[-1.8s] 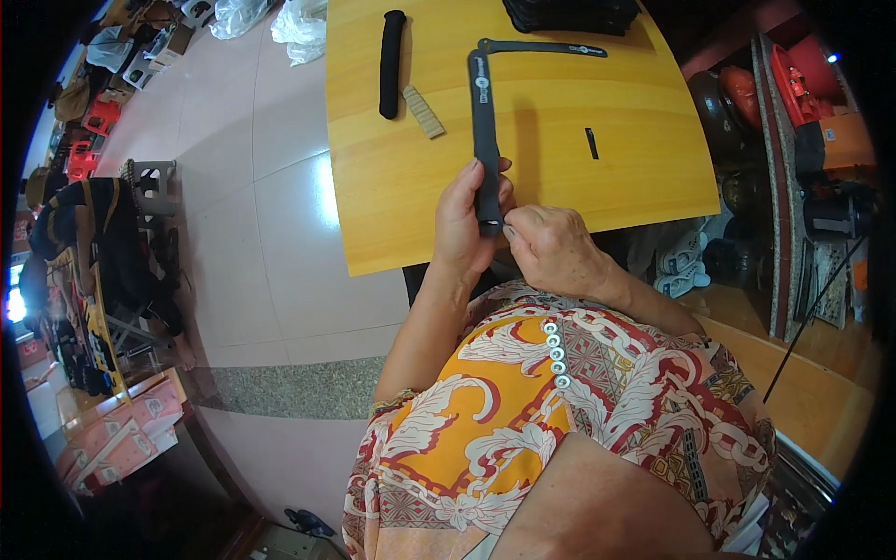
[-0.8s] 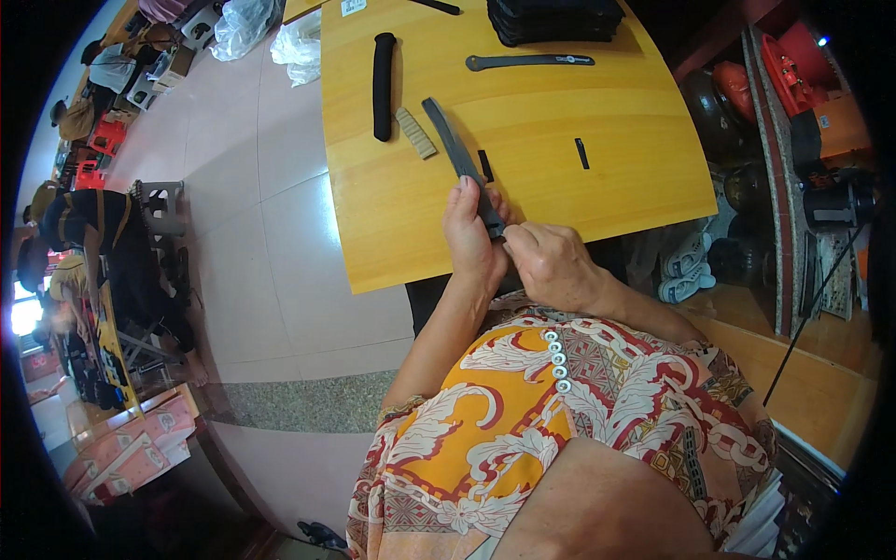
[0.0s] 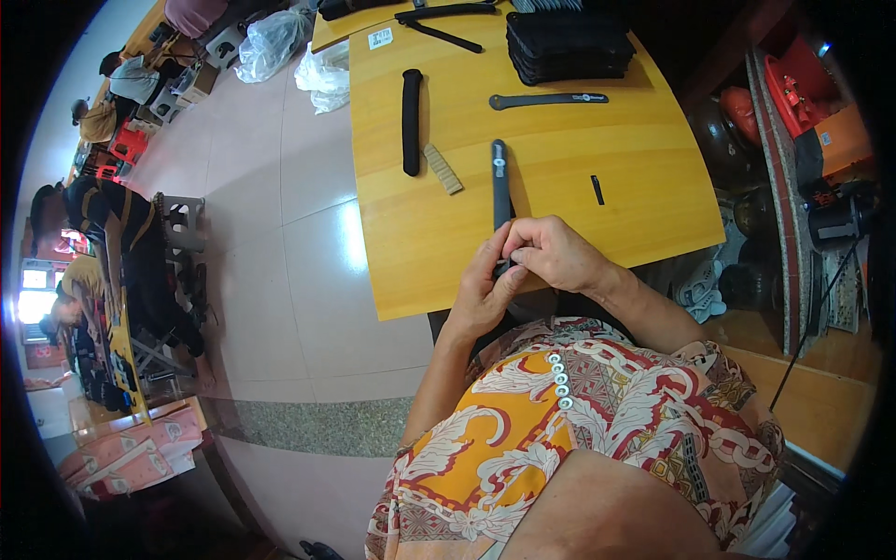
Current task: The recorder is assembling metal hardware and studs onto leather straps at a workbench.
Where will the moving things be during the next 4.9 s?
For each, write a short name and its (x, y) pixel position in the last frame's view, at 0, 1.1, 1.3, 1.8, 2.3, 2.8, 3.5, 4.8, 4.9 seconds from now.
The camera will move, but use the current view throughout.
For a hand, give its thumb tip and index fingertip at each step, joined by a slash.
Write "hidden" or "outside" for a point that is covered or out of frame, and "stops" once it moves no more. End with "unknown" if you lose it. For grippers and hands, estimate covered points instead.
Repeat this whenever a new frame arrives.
stack of black straps with white logo: (501, 199) (505, 186) (501, 187) (564, 238) (498, 244) (473, 201) (494, 198) stops
black strap with white logo: hidden hidden hidden (641, 119) (713, 92) (587, 120) (558, 120) stops
left hand: (522, 270)/(506, 227) (488, 254)/(489, 227) (497, 253)/(502, 231) (520, 305)/(534, 275) (460, 306)/(476, 278) (449, 273)/(459, 249) (458, 236)/(475, 236) (479, 226)/(491, 232) (480, 226)/(492, 232)
right hand: (514, 253)/(509, 255) (509, 245)/(502, 232) (506, 240)/(502, 232) (672, 59)/(674, 65) (726, 56)/(725, 63) (547, 130)/(545, 132) (529, 209)/(528, 209) (514, 254)/(509, 247) (513, 255)/(508, 249)

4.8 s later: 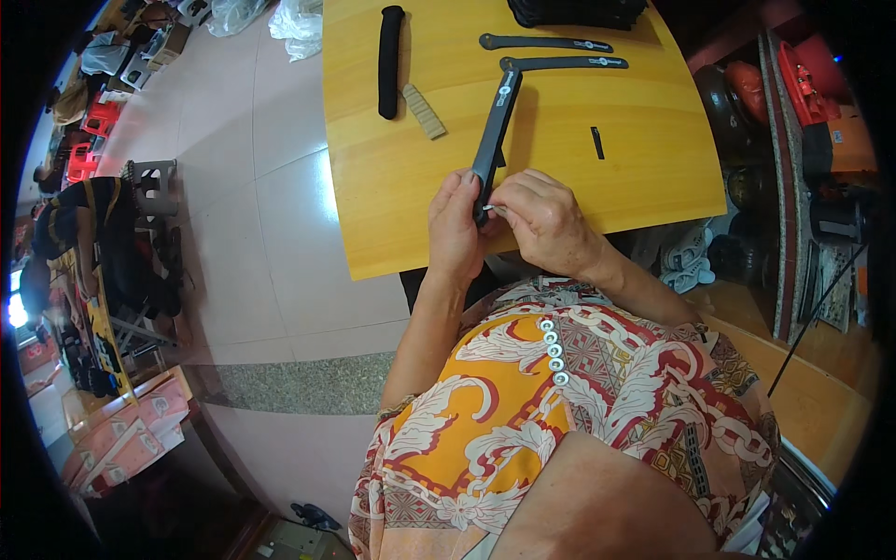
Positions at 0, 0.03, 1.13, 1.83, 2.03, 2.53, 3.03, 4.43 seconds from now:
stack of black straps with white logo: (493, 140) (494, 140) (517, 148) (514, 150) (526, 147) (498, 139) (485, 140) (523, 149)
left hand: (469, 173)/(483, 180) (470, 173)/(484, 180) (486, 177)/(498, 194) (492, 177)/(506, 174) (502, 171)/(518, 178) (490, 167)/(511, 176) (493, 167)/(501, 174) (495, 216)/(479, 181)
right hand: (509, 205)/(504, 198) (508, 206)/(503, 200) (507, 211)/(510, 209) (519, 219)/(522, 208) (520, 229)/(526, 222) (511, 240)/(522, 240) (523, 247)/(532, 244) (505, 214)/(493, 212)

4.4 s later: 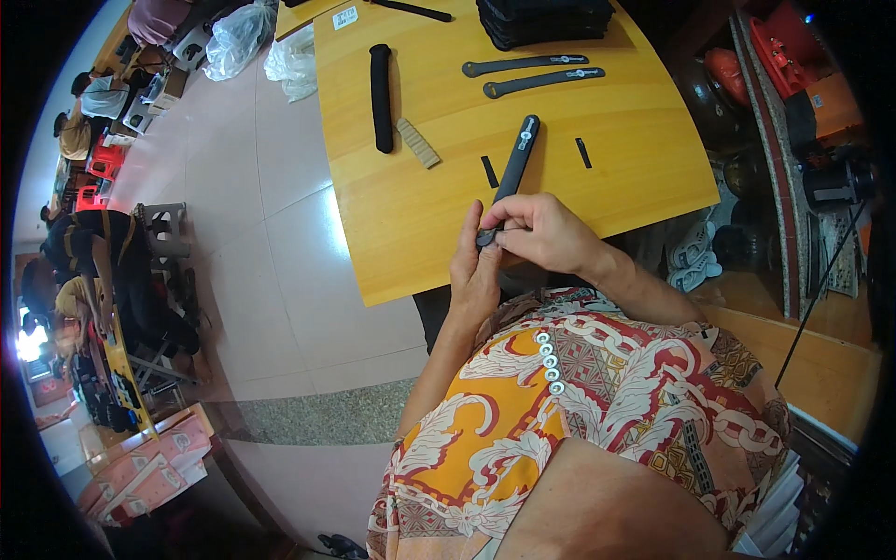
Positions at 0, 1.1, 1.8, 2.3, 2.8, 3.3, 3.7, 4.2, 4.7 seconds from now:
stack of black straps with white logo: (512, 171) (532, 177) (521, 223) (456, 188) (449, 182) (457, 173) (455, 183) (457, 181) (465, 180)
black strap with white logo: hidden (493, 221) (665, 91) (574, 79) (605, 96) (562, 99) stops
left hand: (493, 239)/(475, 206) (489, 237)/(506, 220) (487, 257)/(502, 257) (437, 225)/(461, 217) (434, 223)/(461, 211) (440, 210)/(468, 196) (442, 210)/(469, 201) (451, 207)/(471, 199) (460, 206)/(476, 216)
right hand: (500, 236)/(489, 235) (510, 221)/(500, 213) (688, 48)/(688, 56) (583, 77)/(578, 78) (569, 109)/(570, 107) (532, 128)/(531, 116) (499, 239)/(492, 233) stops

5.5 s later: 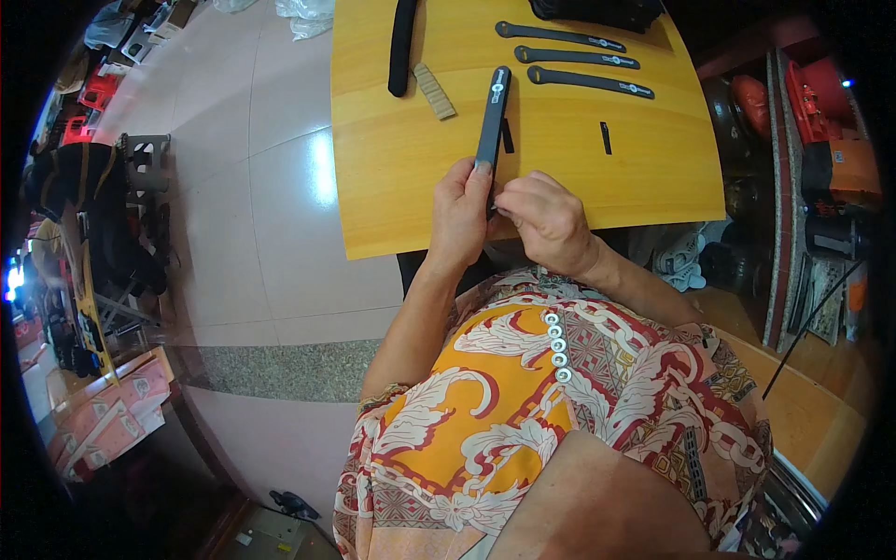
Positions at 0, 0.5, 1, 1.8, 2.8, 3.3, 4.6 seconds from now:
stack of black straps with white logo: (489, 137) (489, 133) (489, 121) (492, 125) (501, 132) (506, 136) (470, 159)
black strap with white logo: hidden hidden hidden hidden hidden (501, 192) (638, 109)
left hand: (484, 161)/(494, 177) (485, 162)/(496, 172) (471, 158)/(491, 160) (486, 162)/(488, 136) (499, 211)/(481, 158) (486, 209)/(489, 173) (457, 225)/(480, 191)
right hand: (513, 209)/(505, 200) (507, 206)/(506, 194) (512, 231)/(515, 227) (520, 210)/(512, 189) (511, 174)/(501, 186) (509, 198)/(498, 185) (606, 110)/(608, 110)

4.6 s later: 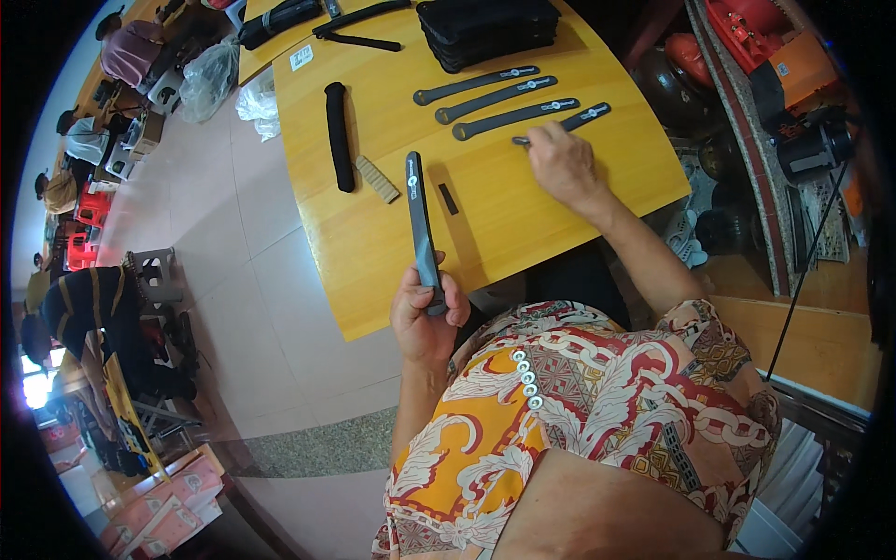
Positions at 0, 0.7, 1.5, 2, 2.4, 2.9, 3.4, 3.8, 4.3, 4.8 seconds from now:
stack of black straps with white logo: (421, 231) (430, 217) (431, 222) (436, 222) (439, 221) (436, 218) (445, 219) (436, 212) (422, 218) (429, 219)
black strap with white logo: (566, 125) (542, 132) stops
left hand: (425, 291)/(439, 255) (419, 253)/(445, 243) (431, 256)/(449, 248) (433, 256)/(453, 249) (438, 255)/(454, 254) (449, 254)/(460, 255) (450, 255)/(460, 252) (448, 247)/(459, 255) (435, 245)/(447, 248) (437, 249)/(451, 249)
right hand: (538, 138)/(541, 137) (510, 203)/(500, 193) (476, 274)/(463, 267) (475, 276)/(460, 269) (475, 280)/(459, 272) (481, 285)/(480, 282) (482, 284)/(481, 275) (486, 310)/(492, 306) (490, 301)/(498, 295) (486, 286)/(494, 281)

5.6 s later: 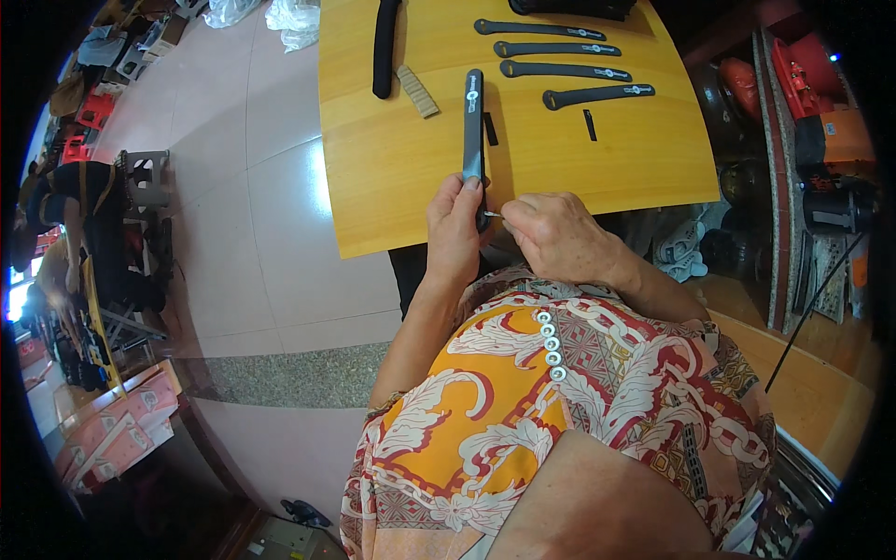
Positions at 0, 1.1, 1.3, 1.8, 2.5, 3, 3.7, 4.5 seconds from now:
stack of black straps with white logo: (473, 143) (476, 146) (477, 146) (476, 140) (486, 137) (479, 141) (456, 149) (493, 209)
black strap with white logo: hidden hidden hidden hidden (486, 137) (479, 141) (456, 145) (490, 111)
left hand: (473, 181)/(485, 184) (474, 175)/(484, 186) (474, 176)/(485, 186) (482, 176)/(493, 179) (485, 208)/(464, 172) (463, 213)/(471, 196) (447, 219)/(460, 179) (502, 247)/(475, 180)
right hand: (518, 229)/(521, 224) (522, 221)/(524, 215) (520, 224)/(523, 221) (517, 219)/(510, 207) (484, 195)/(478, 198) (471, 204)/(467, 207) (466, 185)/(462, 184) (498, 67)/(503, 63)

